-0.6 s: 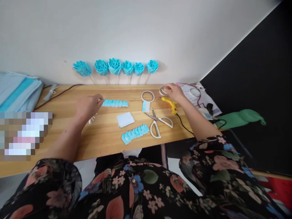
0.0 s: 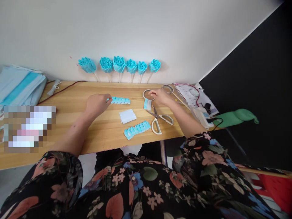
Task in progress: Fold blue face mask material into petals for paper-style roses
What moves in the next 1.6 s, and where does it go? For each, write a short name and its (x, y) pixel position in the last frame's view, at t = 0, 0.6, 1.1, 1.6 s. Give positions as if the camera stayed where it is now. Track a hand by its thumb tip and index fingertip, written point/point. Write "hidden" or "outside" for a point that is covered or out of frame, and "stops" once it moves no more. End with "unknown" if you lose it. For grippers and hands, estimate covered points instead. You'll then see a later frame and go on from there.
right hand: (150, 95)/(147, 95) (155, 100)/(153, 100) (147, 100)/(143, 99) (134, 97)/(131, 98)

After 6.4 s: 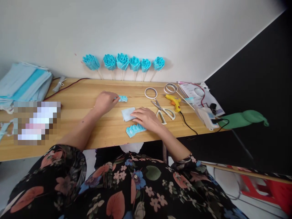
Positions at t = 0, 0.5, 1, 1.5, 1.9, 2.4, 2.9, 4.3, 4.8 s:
blue and white mask fabric square: (129, 113) (128, 113) (133, 113) (134, 103) (132, 101) (131, 101) (132, 100) (130, 96) (130, 95)
right hand: (134, 119)/(130, 117) (130, 118)/(132, 118) (136, 110)/(137, 114) (136, 100)/(139, 104) (136, 95)/(137, 101) (135, 101)/(135, 94) (137, 99)/(136, 95) (139, 99)/(135, 98) (138, 99)/(136, 99)

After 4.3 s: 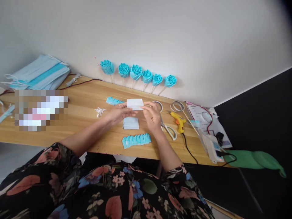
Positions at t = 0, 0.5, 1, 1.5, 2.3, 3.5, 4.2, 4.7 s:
left hand: (134, 109)/(137, 106) (134, 108)/(136, 106) (133, 108)/(134, 106) (135, 110)/(136, 109) (134, 111)/(136, 107) (136, 110)/(134, 114) (134, 108)/(131, 111) (137, 112)/(132, 116)
right hand: (142, 111)/(139, 108) (142, 111)/(140, 110) (146, 111)/(139, 108) (141, 111)/(141, 112) (141, 111)/(144, 101) (139, 112)/(139, 108) (142, 110)/(141, 106) (144, 110)/(143, 111)

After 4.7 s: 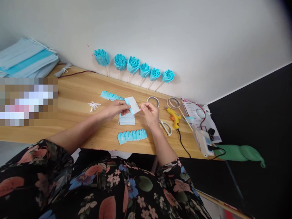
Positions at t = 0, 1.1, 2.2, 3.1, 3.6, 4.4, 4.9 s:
blue and white mask fabric square: (132, 105) (131, 103) (132, 102) (132, 102) (134, 103) (135, 109) (134, 111)
right hand: (141, 105)/(140, 107) (135, 111)/(132, 106) (137, 106)/(138, 107) (135, 107)/(136, 99) (133, 109)/(134, 105) (136, 107)/(136, 105) (136, 107)/(135, 106)

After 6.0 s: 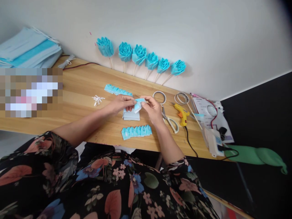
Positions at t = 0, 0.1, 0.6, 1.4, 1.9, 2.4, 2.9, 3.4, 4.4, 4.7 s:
right hand: (141, 103)/(140, 99) (142, 101)/(141, 95) (139, 103)/(141, 105) (141, 104)/(140, 103) (142, 105)/(140, 104) (146, 98)/(139, 99) (138, 103)/(139, 107) (140, 101)/(142, 106) (140, 101)/(142, 106) (142, 100)/(143, 106)

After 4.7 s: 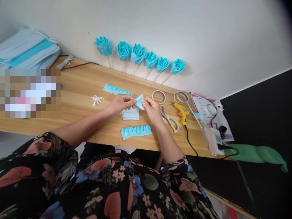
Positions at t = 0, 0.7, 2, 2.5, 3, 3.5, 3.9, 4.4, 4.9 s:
left hand: (137, 102)/(135, 106) (137, 102)/(135, 105) (138, 106)/(133, 109) (136, 102)/(133, 106) (136, 96)/(132, 104) (135, 99)/(133, 103) (137, 98)/(132, 104) (137, 102)/(134, 104) (138, 100)/(134, 105)

